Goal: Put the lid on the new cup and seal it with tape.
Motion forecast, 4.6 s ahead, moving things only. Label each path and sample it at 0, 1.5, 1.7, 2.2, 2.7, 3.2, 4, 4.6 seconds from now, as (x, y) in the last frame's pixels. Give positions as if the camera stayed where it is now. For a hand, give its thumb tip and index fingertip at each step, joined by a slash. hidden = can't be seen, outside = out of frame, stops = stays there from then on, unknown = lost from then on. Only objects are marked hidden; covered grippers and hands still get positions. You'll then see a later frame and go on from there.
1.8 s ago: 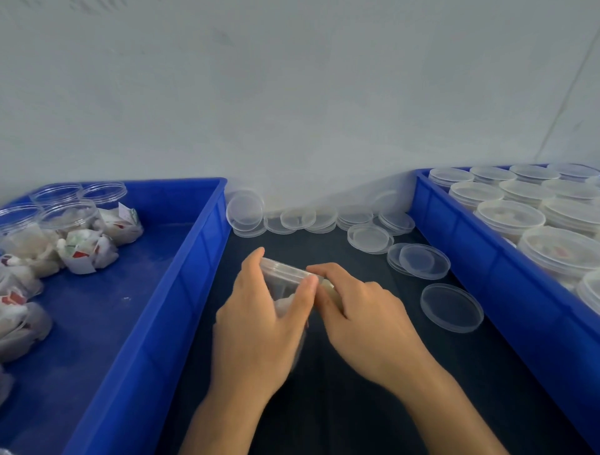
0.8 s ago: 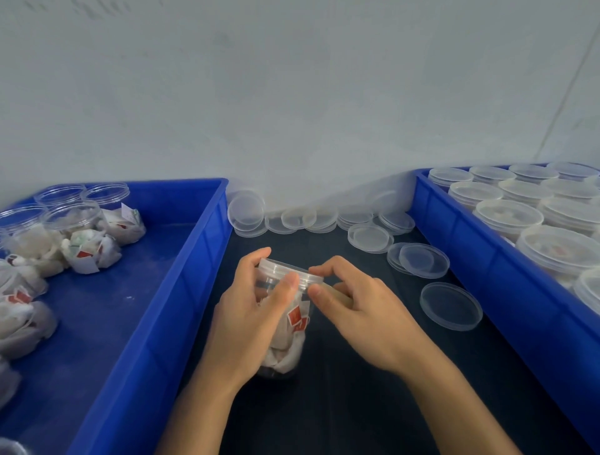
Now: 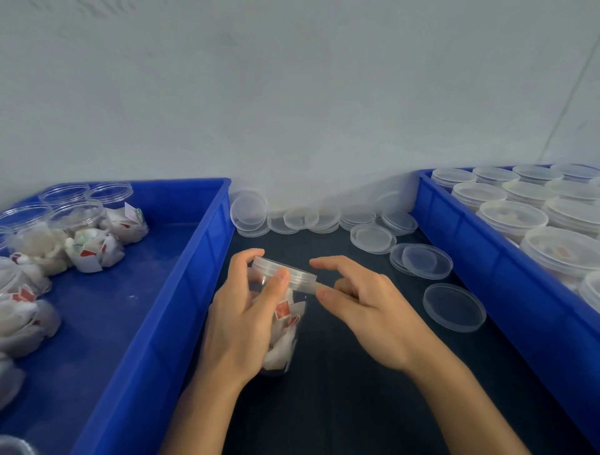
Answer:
lidded clear cup with label: (281, 317) (294, 318) (297, 319) (285, 313) (279, 304) (283, 315) (278, 332) (283, 341)
roll of clear tape: hidden hidden (353, 296) (342, 297) (331, 297) (321, 297) (333, 307) (354, 320)
left hand: (280, 272)/(270, 251) (298, 276)/(284, 253) (305, 280)/(283, 249) (312, 281)/(266, 247) (317, 285)/(261, 245) (315, 281)/(263, 247) (288, 284)/(289, 288) (290, 286)/(304, 314)
right hand: (322, 289)/(311, 266) (326, 282)/(315, 275) (324, 283)/(317, 278) (328, 285)/(312, 265) (317, 283)/(340, 301) (318, 281)/(347, 315) (325, 292)/(368, 311) (340, 297)/(383, 312)

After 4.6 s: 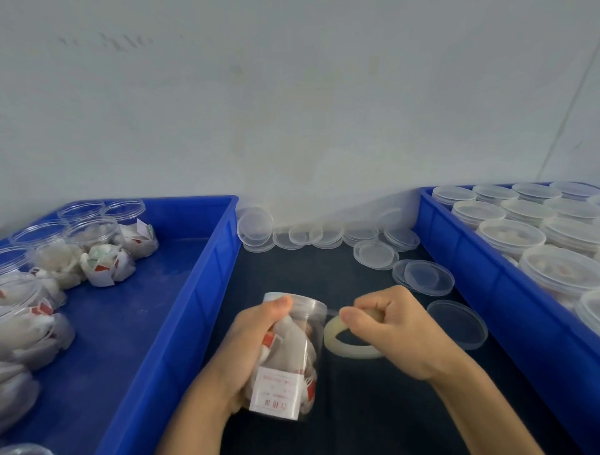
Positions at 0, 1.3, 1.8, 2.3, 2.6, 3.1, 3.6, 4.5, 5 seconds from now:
lidded clear cup with label: (288, 356) (298, 337) (299, 332) (302, 334) (299, 332) (309, 348) (304, 350) (305, 353) (307, 353)
roll of clear tape: (354, 338) (339, 319) (342, 334) stops
left hand: (294, 303)/(308, 330) (298, 293)/(298, 291) (292, 287)/(274, 270) (300, 291)/(274, 268) (326, 302)/(278, 270) (316, 293)/(304, 291) (313, 306)/(299, 287) (320, 302)/(298, 285) (318, 312)/(300, 283)
right hand: (342, 315)/(384, 330) (330, 327)/(326, 326) (307, 304)/(310, 291) (323, 296)/(318, 294) (331, 296)/(325, 306) (333, 299)/(328, 299) (333, 306)/(336, 308) (334, 298)/(313, 292) (319, 295)/(316, 294)

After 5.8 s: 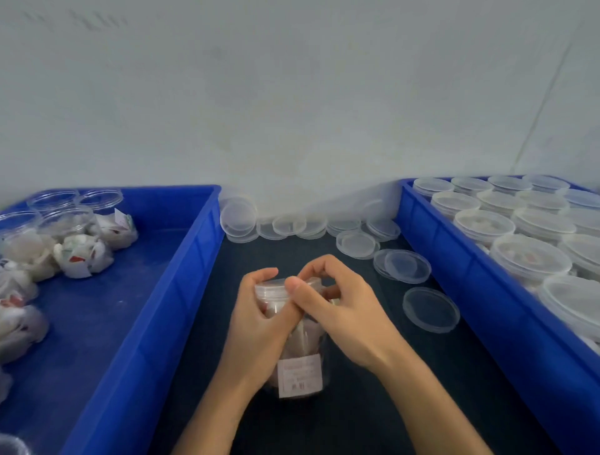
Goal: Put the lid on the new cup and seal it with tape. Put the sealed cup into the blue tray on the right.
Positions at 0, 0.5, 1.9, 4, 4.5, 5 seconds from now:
lidded clear cup with label: (297, 338) (373, 324) outside hidden hidden hidden
left hand: (309, 295)/(280, 266) (391, 310)/(355, 268) outside unknown
right hand: (292, 281)/(299, 280) (346, 288)/(370, 260) outside unknown

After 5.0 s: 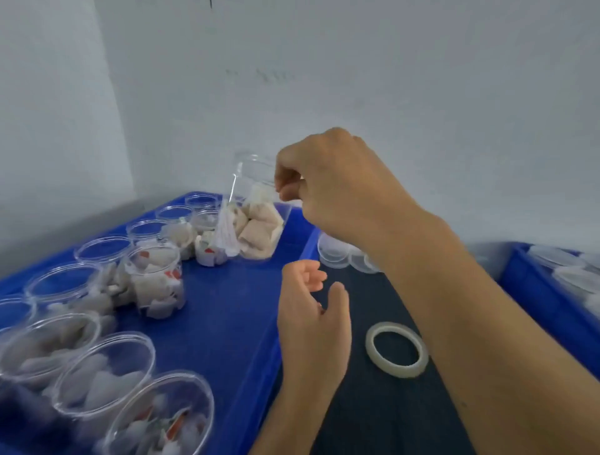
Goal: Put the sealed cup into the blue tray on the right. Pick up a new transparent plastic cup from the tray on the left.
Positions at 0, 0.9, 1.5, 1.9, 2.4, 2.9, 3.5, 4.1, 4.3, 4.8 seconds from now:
clear cup of sachets: hidden (352, 304) (360, 306) (362, 307) (365, 309) (368, 312) (369, 316) (369, 318) (370, 317) (375, 321)
round translucent lid: (459, 298) (459, 298) (440, 273) (385, 271) (367, 286) (370, 288) (374, 292) (372, 294) (374, 293) (378, 295)

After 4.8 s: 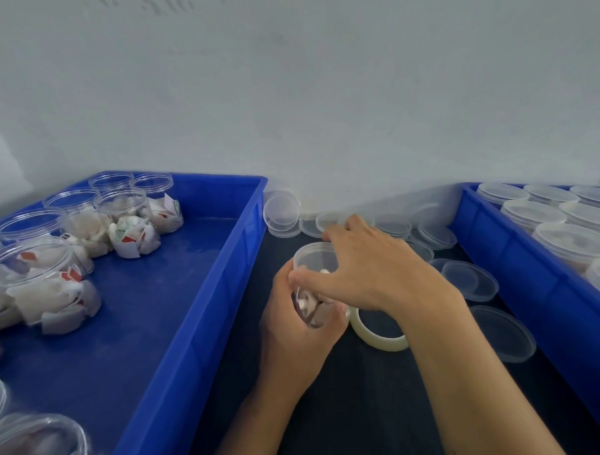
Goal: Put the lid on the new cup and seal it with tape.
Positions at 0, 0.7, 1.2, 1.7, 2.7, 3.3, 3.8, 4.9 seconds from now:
clear cup of sachets: (319, 291) (319, 290) (320, 292) (317, 293) (300, 285) (300, 284) stops
round translucent lid: (322, 261) (322, 261) (326, 262) (318, 268) (303, 262) (305, 263) (311, 265) (305, 264)
left hand: (347, 307)/(313, 263) (349, 304)/(312, 260) (348, 305)/(309, 258) (348, 304)/(317, 262) (348, 301)/(293, 263) (340, 295)/(304, 257) (346, 302)/(304, 257) (340, 292)/(286, 254)
right hand: (294, 271)/(320, 242) (300, 280)/(316, 248) (321, 298)/(306, 233) (299, 305)/(322, 257) (270, 270)/(331, 268) (288, 272)/(303, 250) (290, 288)/(309, 255) (330, 243)/(339, 246)

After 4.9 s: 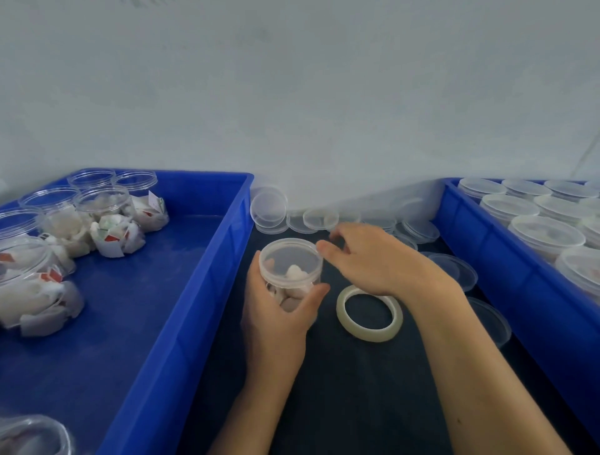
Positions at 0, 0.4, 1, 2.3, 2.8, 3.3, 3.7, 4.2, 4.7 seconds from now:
roll of clear tape: (369, 313) (361, 317) (353, 264) (341, 289) (330, 300) (334, 299) hidden hidden hidden
left hand: (326, 286)/(272, 250) (323, 287)/(245, 248) (330, 287)/(322, 263) (335, 295)/(330, 292) (318, 289)/(317, 285) (314, 288)/(316, 290) (321, 294)/(317, 285) (317, 290)/(312, 292) (319, 297)/(270, 260)
right hand: (316, 238)/(325, 242) (339, 324)/(333, 290) (347, 281)/(341, 272) (355, 297)/(326, 267) (331, 302)/(336, 244) (338, 293)/(316, 286) (343, 291)/(326, 284) (340, 295)/(334, 297) (342, 292)/(339, 299)

